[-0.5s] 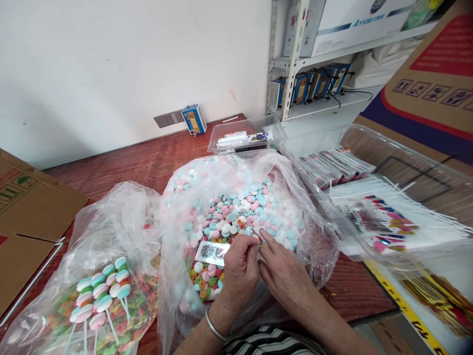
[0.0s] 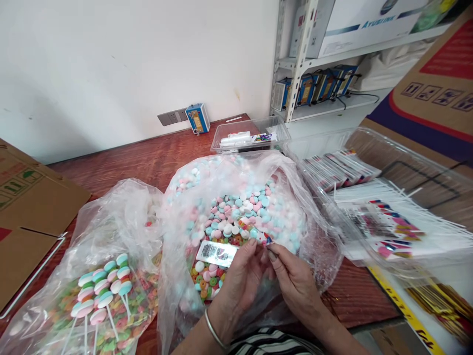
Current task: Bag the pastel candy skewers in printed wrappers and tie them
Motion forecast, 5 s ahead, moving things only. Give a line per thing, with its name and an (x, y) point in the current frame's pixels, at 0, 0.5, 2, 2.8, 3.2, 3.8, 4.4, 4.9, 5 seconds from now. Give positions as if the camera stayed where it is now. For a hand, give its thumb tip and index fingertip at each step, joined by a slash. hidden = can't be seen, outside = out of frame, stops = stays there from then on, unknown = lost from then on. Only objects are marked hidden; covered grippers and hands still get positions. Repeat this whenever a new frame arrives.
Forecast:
pastel candy skewer in printed wrapper: (254, 234) (244, 229) (258, 244) (262, 262) (255, 253) (268, 253) (255, 243) stops
gold twist tie: hidden hidden hidden hidden (331, 301) (259, 262) (256, 260) (252, 261) (252, 260)
left hand: (254, 238)/(264, 242) (253, 236)/(259, 237) (269, 261)/(274, 257) (275, 288)/(268, 278) (251, 265)/(252, 276) (252, 270)/(258, 256) (256, 260)/(254, 259) (255, 259)/(251, 256) (256, 260)/(255, 258)
right hand: (271, 257)/(261, 249) (261, 260)/(254, 266) (262, 261)/(266, 274) (327, 321)/(325, 324) (340, 317)/(334, 317) (262, 267)/(260, 269) (261, 258)/(261, 250) (252, 267)/(255, 263) (256, 261)/(256, 269)

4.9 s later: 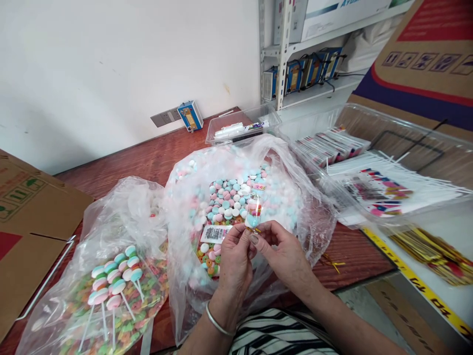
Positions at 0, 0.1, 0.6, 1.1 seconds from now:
right hand: (252, 235)/(255, 234) (255, 230)/(257, 238) (259, 234)/(259, 246) (254, 233)/(250, 233)

